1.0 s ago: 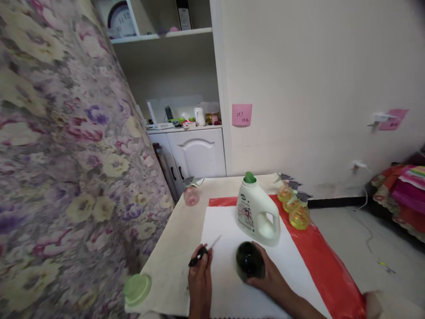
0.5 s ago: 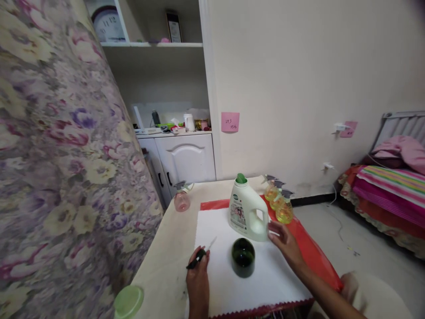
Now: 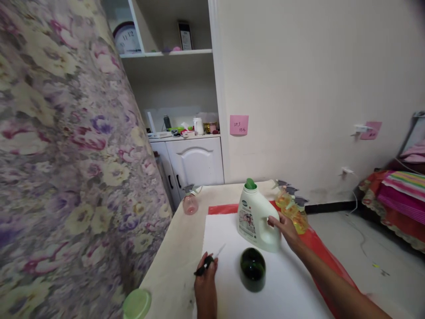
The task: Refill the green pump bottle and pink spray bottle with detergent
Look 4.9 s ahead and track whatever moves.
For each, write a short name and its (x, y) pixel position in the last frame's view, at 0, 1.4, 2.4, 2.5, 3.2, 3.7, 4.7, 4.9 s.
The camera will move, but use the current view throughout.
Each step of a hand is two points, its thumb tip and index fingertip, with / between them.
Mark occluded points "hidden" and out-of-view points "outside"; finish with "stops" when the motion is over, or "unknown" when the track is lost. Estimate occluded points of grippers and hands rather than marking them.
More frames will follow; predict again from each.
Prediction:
pale green detergent jug: (258, 217) (258, 217) (258, 217) (258, 217) (257, 215) (266, 211) (317, 273) (320, 274)
right hand: (270, 218)/(271, 221) (272, 216)/(277, 228) (272, 216)/(277, 228) unknown

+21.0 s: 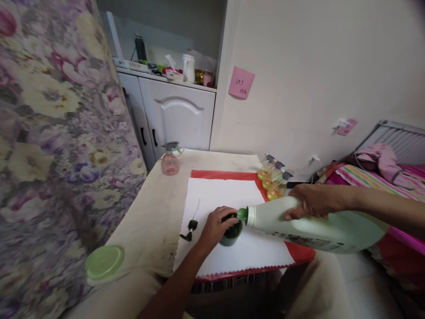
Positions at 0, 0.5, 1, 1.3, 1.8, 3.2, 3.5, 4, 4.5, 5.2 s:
black pump head with tube: (193, 227) (193, 227) (193, 227) (193, 227) (193, 227) (193, 227) (193, 227) (193, 227) (192, 229) (195, 214)
pale green detergent jug: (310, 225) (310, 225) (311, 225) (310, 227) (307, 234) (235, 182) stops
left hand: (238, 220)/(240, 215) (238, 220)/(240, 215) (238, 220)/(240, 215) (238, 220)/(240, 214) (237, 220)/(240, 215) (231, 227)/(236, 214) (232, 224)/(236, 212) (219, 209)/(222, 206) (189, 234)/(200, 227) (197, 218)/(197, 207)
right hand: (285, 220)/(296, 217) (285, 220)/(296, 217) (284, 219)/(295, 217) (286, 221)/(296, 219) (290, 225)/(296, 225) (253, 174)/(250, 189) (258, 180)/(256, 183) (222, 246)/(234, 211) stops

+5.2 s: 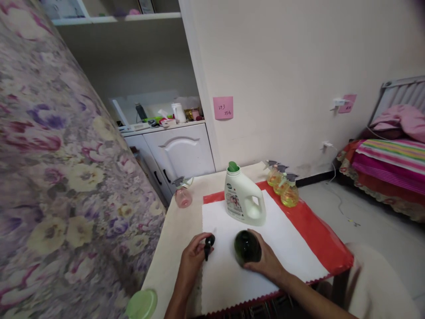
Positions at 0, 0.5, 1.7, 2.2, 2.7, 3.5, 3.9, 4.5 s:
black pump head with tube: (209, 243) (199, 228) (242, 228) (242, 229) (243, 229) (242, 225) stops
left hand: (212, 246)/(211, 235) (199, 229)/(197, 223) (247, 235)/(244, 230) (245, 237)/(245, 228) (247, 234)/(247, 230) (247, 234)/(244, 226) (247, 234)/(243, 224) (245, 235)/(241, 225)

